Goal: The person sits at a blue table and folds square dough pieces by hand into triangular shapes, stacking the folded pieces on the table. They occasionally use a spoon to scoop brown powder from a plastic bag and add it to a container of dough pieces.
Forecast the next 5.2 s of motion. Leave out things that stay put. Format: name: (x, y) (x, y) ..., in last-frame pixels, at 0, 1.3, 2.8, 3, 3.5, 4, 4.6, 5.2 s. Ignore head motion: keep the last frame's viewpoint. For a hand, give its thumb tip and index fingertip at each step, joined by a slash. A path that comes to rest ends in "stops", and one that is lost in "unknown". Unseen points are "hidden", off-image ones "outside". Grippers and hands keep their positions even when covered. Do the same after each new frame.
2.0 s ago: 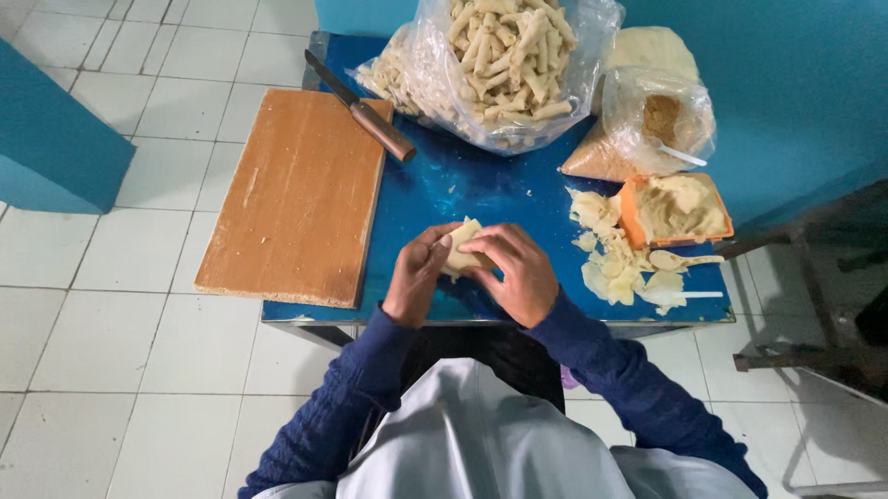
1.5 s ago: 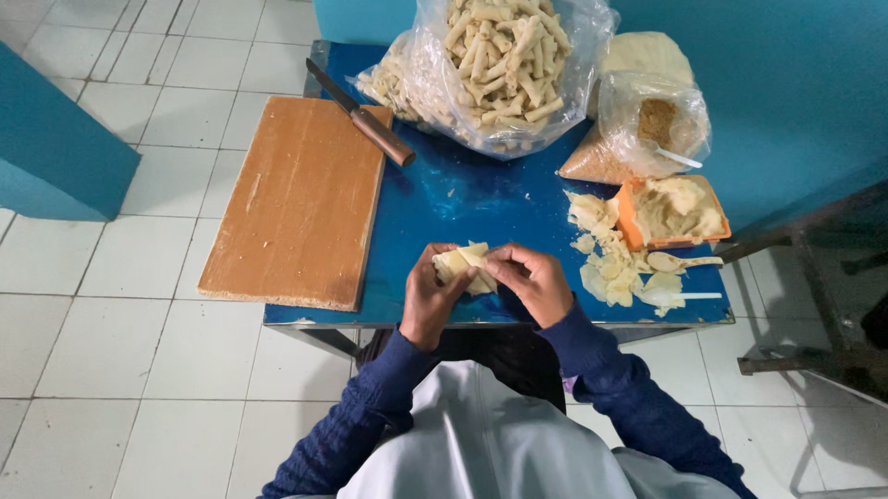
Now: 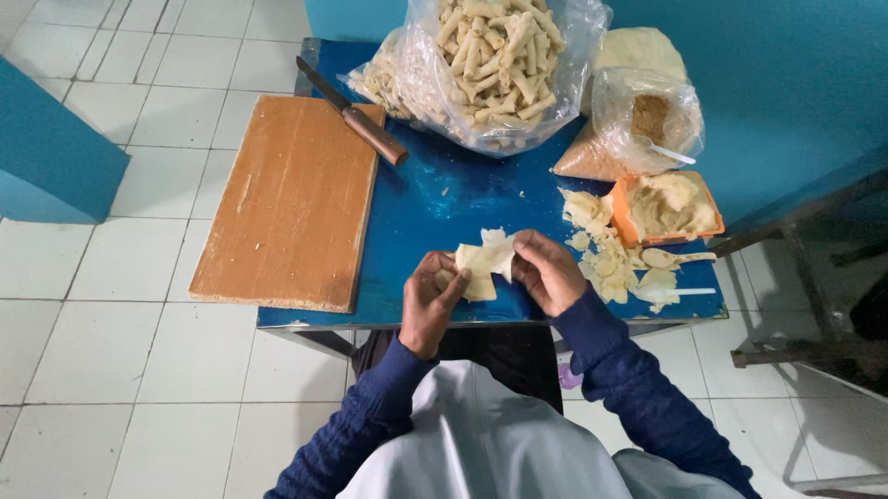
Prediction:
stack of square dough wrappers: (470, 274) (445, 277) (458, 275) (460, 272) (465, 271) (468, 280) (444, 278) (418, 258)
thin square dough sheet: (494, 254) (504, 232) (498, 227) stops
thin square dough sheet: hidden hidden hidden hidden hidden (485, 277) (530, 230) (484, 278)
left hand: (469, 273)/(460, 276) (441, 278)/(432, 253) (467, 275)/(457, 256) (462, 270)/(459, 250) (474, 279)/(465, 250) (462, 279)/(461, 257) (440, 279)/(436, 259) (490, 294)/(480, 277)
right hand: (517, 239)/(512, 239) (525, 222)/(513, 223) (481, 278)/(477, 272) (479, 282)/(479, 271) (486, 277)/(483, 274) (511, 259)/(502, 262) (554, 229)/(555, 228) (501, 285)/(500, 282)

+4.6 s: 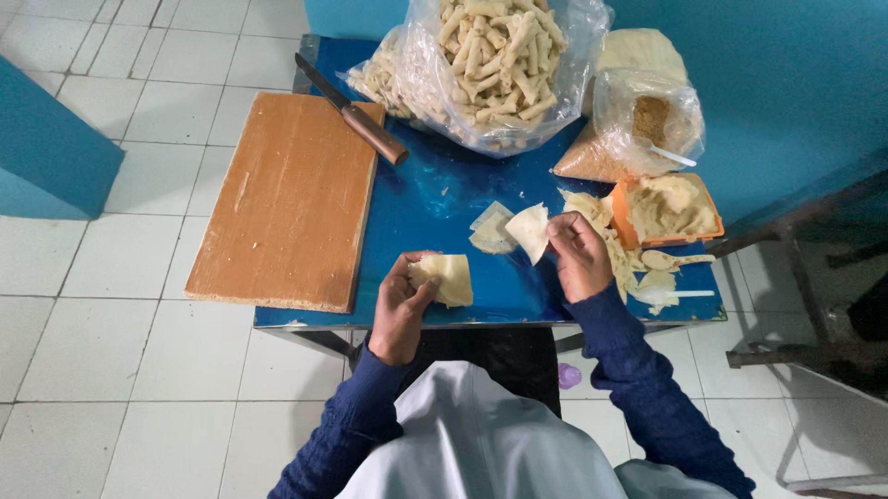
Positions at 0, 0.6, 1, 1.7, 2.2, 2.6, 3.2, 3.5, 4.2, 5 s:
stack of square dough wrappers: (443, 279) (417, 259) (417, 259) (417, 259) (417, 259) (417, 259) (417, 259) (417, 259) (417, 259) (429, 265)
thin square dough sheet: (529, 230) (482, 279) (482, 281) (478, 289) (488, 282) (479, 281) (488, 293) (497, 276) (495, 241) (497, 235)
left hand: (438, 279)/(435, 259) (489, 294)/(478, 278) (488, 299)/(479, 287) (464, 287)/(451, 283) (481, 297)/(465, 290) (478, 294)/(480, 292) (478, 294)/(465, 267) (476, 279)/(472, 272) (406, 258)/(409, 220) (415, 266)/(415, 239)
right hand: (552, 230)/(554, 229) (499, 286)/(498, 282) (496, 285)/(492, 281) (508, 287)/(505, 259) (500, 292)/(506, 284) (493, 298)/(495, 290) (508, 289)/(504, 290) (511, 272)/(513, 262) (511, 244)/(516, 222) (451, 258)/(450, 258)

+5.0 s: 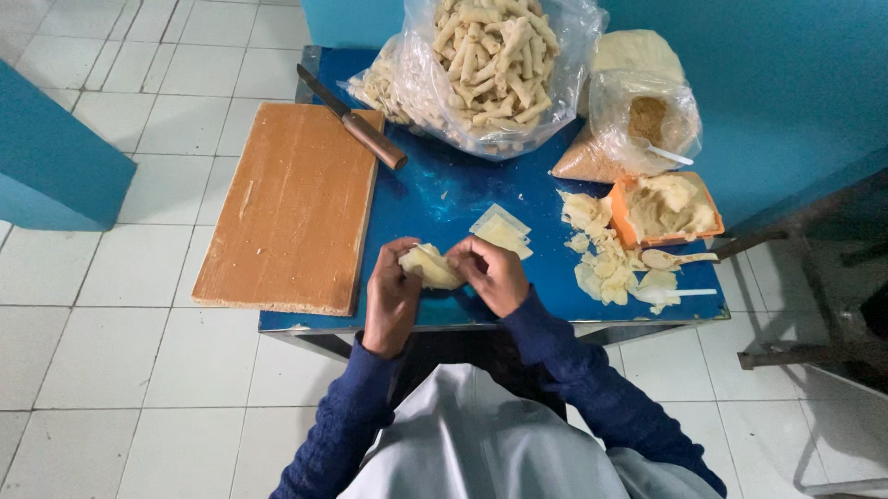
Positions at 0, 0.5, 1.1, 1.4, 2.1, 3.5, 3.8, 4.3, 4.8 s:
stack of square dough wrappers: (430, 268) (448, 281) (445, 284) (449, 282) (456, 282) (467, 275) (466, 273) (472, 278) (462, 279)
left hand: (418, 270)/(418, 243) (430, 280)/(432, 262) (433, 288)/(433, 264) (448, 290)/(449, 265) (448, 285)/(435, 268) (459, 283)/(455, 276) (459, 278)/(463, 279) (459, 277)/(462, 281) (436, 270)/(442, 273)
right hand: (454, 262)/(453, 262) (531, 234)/(529, 232) (517, 272)/(510, 268) (465, 301)/(474, 282) (539, 257)/(524, 246) (480, 280)/(484, 271) (477, 284)/(487, 275) (487, 276)/(490, 274) (517, 265)/(504, 263)

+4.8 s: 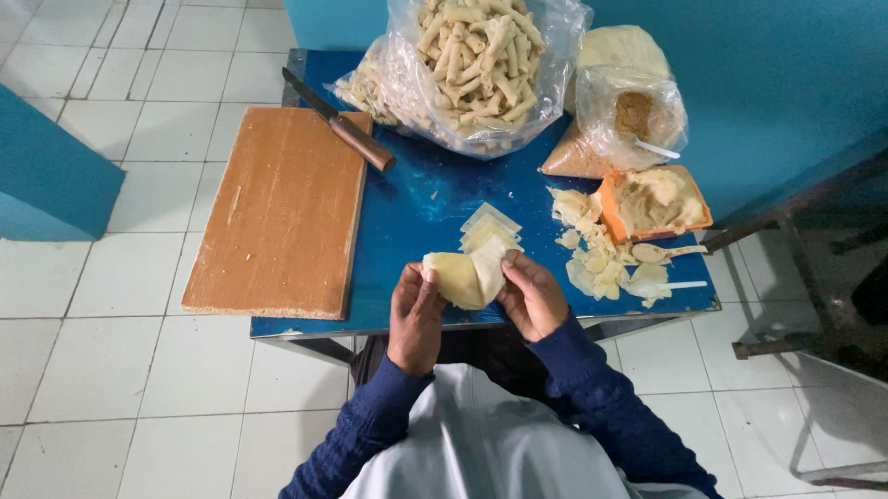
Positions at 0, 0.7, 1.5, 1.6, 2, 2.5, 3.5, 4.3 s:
stack of square dough wrappers: (455, 279) (411, 267) stops
thin square dough sheet: (491, 263) (490, 277) (492, 276) (488, 278) (487, 284) (484, 276) (465, 285) (490, 277)
left hand: (430, 270)/(435, 273) (455, 284)/(438, 264) (494, 292)/(485, 287) (492, 292)/(484, 288) (477, 286)/(479, 287) (433, 284)/(432, 283) (449, 284)/(432, 264) (478, 289)/(468, 253)
right hand: (510, 263)/(497, 262) (514, 270)/(502, 271) (501, 285)/(496, 283) (496, 289)/(494, 287) (508, 281)/(500, 283) (544, 269)/(527, 258) (499, 283)/(492, 271) (501, 282)/(515, 271)

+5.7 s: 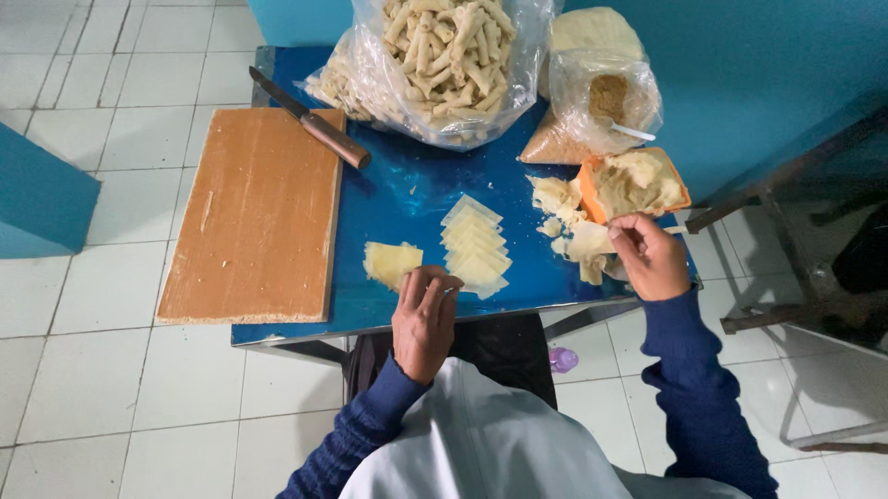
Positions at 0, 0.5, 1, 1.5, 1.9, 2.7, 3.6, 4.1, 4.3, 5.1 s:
thin square dough sheet: (590, 244) (548, 283) (512, 270) (507, 279) (504, 286) (493, 259) (480, 287) stops
left hand: (451, 293)/(456, 284) (539, 281)/(531, 278) (507, 281)/(505, 279) (484, 277)/(487, 277) (491, 274)/(492, 280) (469, 263)/(473, 258) (493, 340)/(495, 289) (497, 337)/(497, 289) (491, 329)/(496, 287) (493, 320)/(483, 304)
right hand: (613, 232)/(612, 232) (561, 258)/(554, 258) (510, 279)/(531, 260) (539, 263)/(539, 261) (541, 269)/(542, 261) (523, 260)/(523, 253) (516, 301)/(510, 294) (545, 291)/(546, 286) (607, 262)/(583, 243) (625, 180)/(617, 177)

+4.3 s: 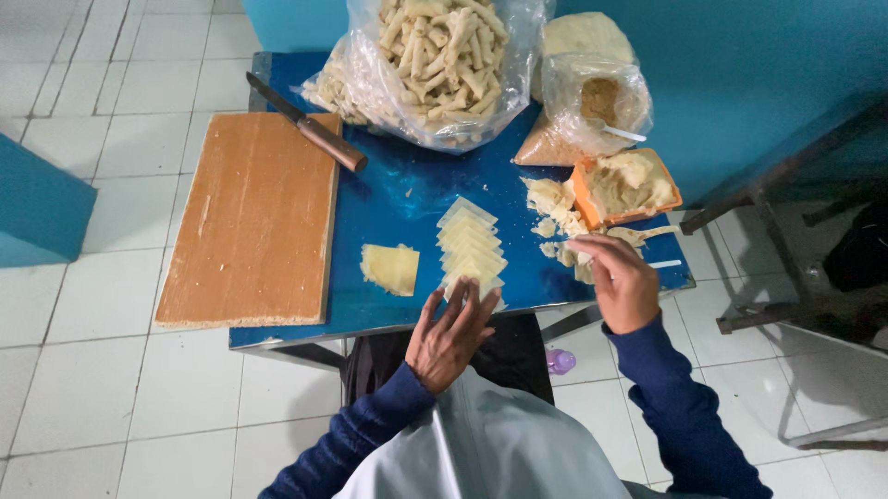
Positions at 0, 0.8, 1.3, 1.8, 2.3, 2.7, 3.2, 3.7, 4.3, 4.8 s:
left hand: (488, 331)/(493, 289) (490, 321)/(480, 306) (495, 321)/(483, 307) (489, 326)/(483, 304) (482, 334)/(480, 298) (479, 320)/(465, 278) (480, 320)/(465, 287) (491, 317)/(467, 290) (480, 288)/(460, 241) (476, 279)/(458, 238)
right hand: (602, 263)/(578, 244) (618, 181)/(610, 179) (603, 173)/(611, 178) (608, 168)/(618, 160) (583, 228)/(538, 224) (521, 283)/(480, 266) (512, 292)/(481, 275) (521, 259)/(473, 239) (515, 248)/(458, 221) (524, 229)/(488, 219)

